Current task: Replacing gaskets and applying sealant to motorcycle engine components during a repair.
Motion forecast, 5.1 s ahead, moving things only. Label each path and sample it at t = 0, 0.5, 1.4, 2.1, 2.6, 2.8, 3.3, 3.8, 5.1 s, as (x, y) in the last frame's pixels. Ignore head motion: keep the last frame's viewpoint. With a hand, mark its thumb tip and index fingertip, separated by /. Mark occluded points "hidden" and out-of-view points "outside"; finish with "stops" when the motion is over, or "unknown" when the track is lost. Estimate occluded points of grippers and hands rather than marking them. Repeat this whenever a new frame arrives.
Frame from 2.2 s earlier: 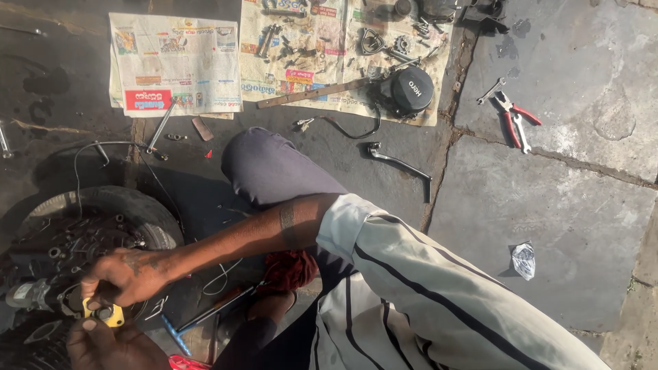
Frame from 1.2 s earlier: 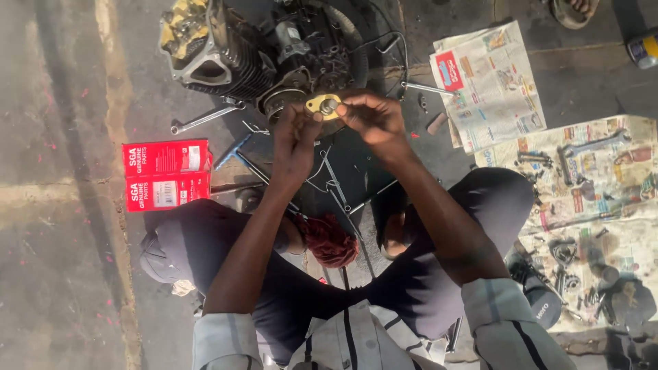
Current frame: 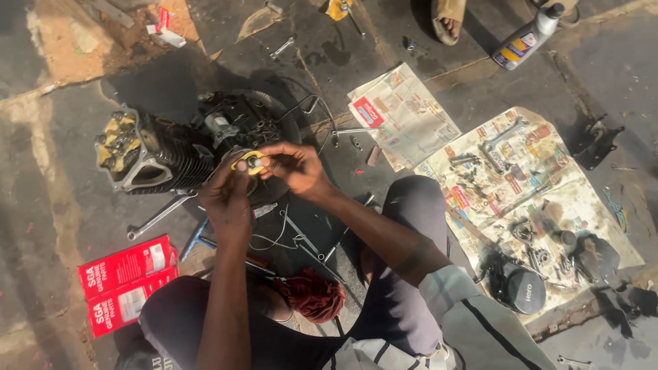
small metal chain tensioner: (252, 162) (259, 159) (262, 165) (270, 159) (274, 160) (275, 163) (265, 163) (251, 164) (248, 151)
yellow and green gasket: (250, 162) (263, 158) (268, 159) (279, 147) (282, 147) (284, 150) (277, 149) (268, 147) (277, 140)
left hand: (245, 165)/(243, 152) (248, 162)/(250, 154) (253, 156)/(254, 152) (264, 166)/(258, 148) (266, 170)/(260, 148) (266, 173)/(263, 150) (263, 170)/(254, 148) (251, 166)/(251, 146) (250, 164)/(239, 132)
right hand: (266, 163)/(259, 153) (271, 158)/(266, 150) (264, 158)/(261, 151) (280, 155)/(273, 145) (286, 152)/(279, 146) (286, 153)/(279, 147) (284, 157)/(276, 150) (278, 165)/(267, 145) (276, 172)/(265, 171)

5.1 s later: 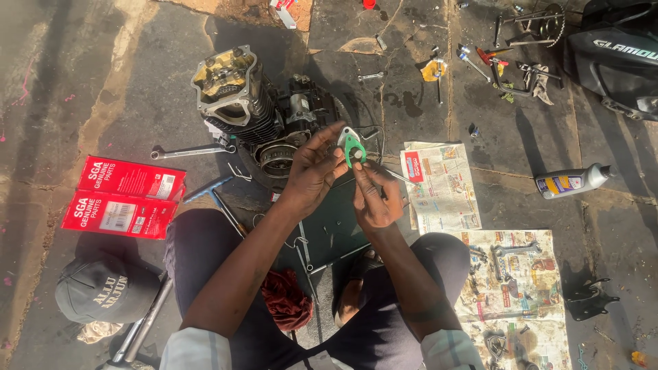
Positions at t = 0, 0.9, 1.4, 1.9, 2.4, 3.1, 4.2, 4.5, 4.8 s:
small metal chain tensioner: (344, 144) (351, 151) (335, 157) (295, 139) (309, 146) (315, 195) hidden hidden hidden
yellow and green gasket: (354, 150) (354, 148) (311, 158) (272, 131) (284, 137) (396, 236) stops
left hand: (342, 154)/(345, 126) (343, 149)/(347, 143) (336, 160)/(332, 152) (275, 158)/(279, 159) (301, 141)/(309, 145) (318, 176)/(319, 180) (317, 224)/(307, 229) (318, 258)/(308, 253) (301, 233)/(291, 227)
right hand: (357, 172)/(357, 165) (360, 164)/(365, 154) (344, 170)/(343, 155) (330, 160)/(326, 149) (336, 164)/(330, 158) outside unknown

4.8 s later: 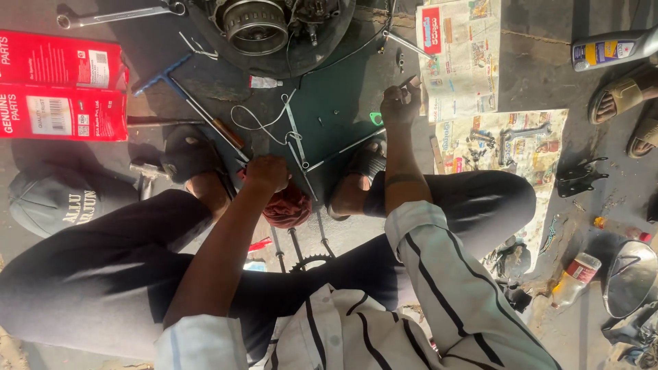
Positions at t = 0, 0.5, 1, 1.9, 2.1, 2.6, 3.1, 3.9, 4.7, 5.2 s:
small metal chain tensioner: hidden hidden hidden hidden hidden hidden (241, 194) (228, 176) (200, 180) (217, 176)
yellow and green gasket: (376, 118) (408, 130) (362, 75) hidden hidden hidden hidden hidden hidden hidden
red rag: (286, 203) (286, 203) (286, 203) (286, 203) (285, 219) (279, 196) (293, 177) (260, 186) (257, 181) (267, 178)
flattened red SGA parts box: (62, 86) (95, 71) (60, 89) (49, 114) (73, 145) (89, 144) stops
left hand: (287, 175)/(274, 167) (169, 104)/(165, 107) (138, 121)/(134, 121) (95, 128)/(88, 134) (140, 130)/(150, 145) (258, 169)/(267, 166) (213, 189)/(229, 180) (232, 174)/(232, 177) (201, 169)/(202, 173) (196, 181)/(190, 160)
right hand: (394, 82)/(396, 83) (402, 136)/(417, 135) (358, 81)/(357, 88) (199, 134)/(212, 135) (270, 219)/(276, 191) (267, 166)/(270, 163) (296, 142)/(284, 135) (266, 133)/(247, 142) (261, 157)/(263, 157) (270, 178)/(271, 170)

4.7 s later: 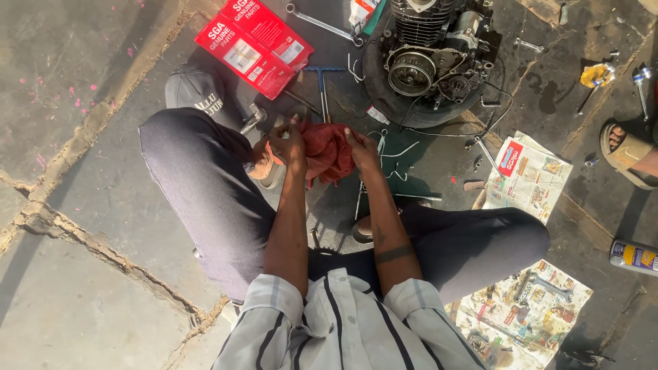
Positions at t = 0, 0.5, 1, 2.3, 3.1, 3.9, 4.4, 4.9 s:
small metal chain tensioner: (284, 129) (314, 115) (317, 123) (328, 120) (333, 113) (364, 122) (375, 128) (375, 129)
pale blue-green gasket: hidden hidden hidden hidden (371, 117) (390, 113) (368, 125) (369, 128)
red rag: (325, 152) (324, 169) (325, 173) (348, 156) stops
left hand: (291, 121)/(288, 127) (304, 104)/(303, 96) (310, 113)/(310, 113) (335, 121)/(330, 110) (342, 119)/(337, 99) (370, 136)/(370, 111) (369, 142)/(371, 110) (369, 144)/(372, 114)
right hand: (341, 134)/(339, 139) (324, 170)/(328, 166) (323, 165)/(323, 164) (339, 131)/(339, 126) (361, 120)/(367, 107) (400, 119)/(405, 107) (380, 137)/(383, 122) (376, 142)/(377, 119)

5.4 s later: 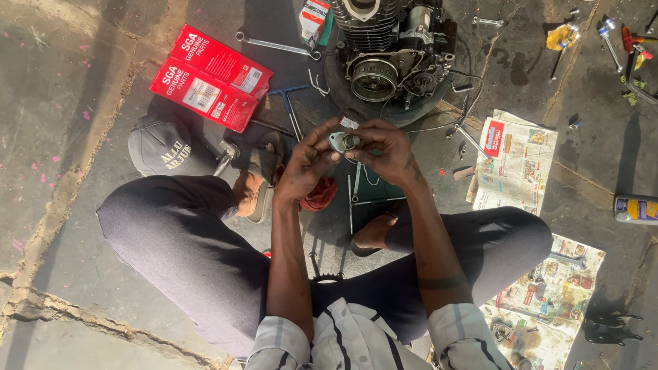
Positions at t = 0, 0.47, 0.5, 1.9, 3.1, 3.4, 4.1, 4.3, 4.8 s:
small metal chain tensioner: (347, 142) (339, 132) (339, 131) hidden (328, 167) (328, 166) (318, 166) (325, 170) (324, 160)
pale blue-green gasket: (341, 141) (333, 131) (332, 130) hidden hidden hidden hidden hidden (322, 157)
red and white sealant tube: (350, 123) (350, 123) (350, 123) (326, 132) (322, 137) (321, 135) (309, 134) (324, 143) (370, 125)
left hand: (341, 156)/(338, 122) (336, 140)/(338, 123) (334, 138)/(337, 123) (319, 143)/(326, 164) (326, 140)/(330, 149) (325, 140)/(328, 147) (312, 137)/(318, 148) (318, 142)/(321, 159) (328, 147)/(329, 147)
right hand: (349, 156)/(347, 132) (342, 148)/(342, 135) (342, 147)/(342, 134) (343, 129)/(344, 131) (343, 153)/(342, 145) (343, 153)/(342, 147) (343, 155)/(347, 137) (337, 160)/(332, 131) (360, 128)/(360, 111)

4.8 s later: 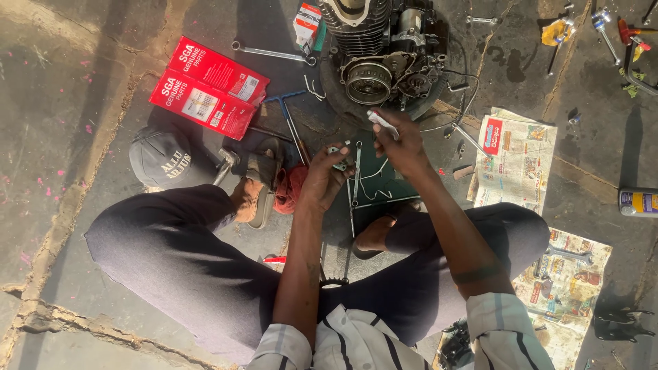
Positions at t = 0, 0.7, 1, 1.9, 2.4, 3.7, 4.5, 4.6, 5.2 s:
small metal chain tensioner: (338, 160) (341, 155) (340, 154) (343, 151) (355, 153) (360, 152) (359, 152) (359, 151) (351, 147)
pale blue-green gasket: (336, 157) (337, 155) (337, 153) (341, 151) (353, 152) (356, 150) (354, 150) (354, 149) (349, 145)
red and white sealant tube: (382, 123) (392, 116) (391, 120) (386, 124) (385, 125) (379, 128) (379, 134) stops
left hand: (341, 147)/(342, 147) (360, 163)/(342, 144) (355, 155)/(343, 145) (353, 150)/(345, 138) (369, 164)/(360, 139) (371, 164)/(354, 132) (369, 162)/(352, 132) (369, 162)/(352, 132) (365, 157)/(345, 129)
right hand: (373, 127)/(371, 111) (379, 118)/(382, 125) (378, 121)/(379, 122) (372, 126)/(370, 123) (371, 130)/(371, 124) (365, 135)/(369, 135) stops

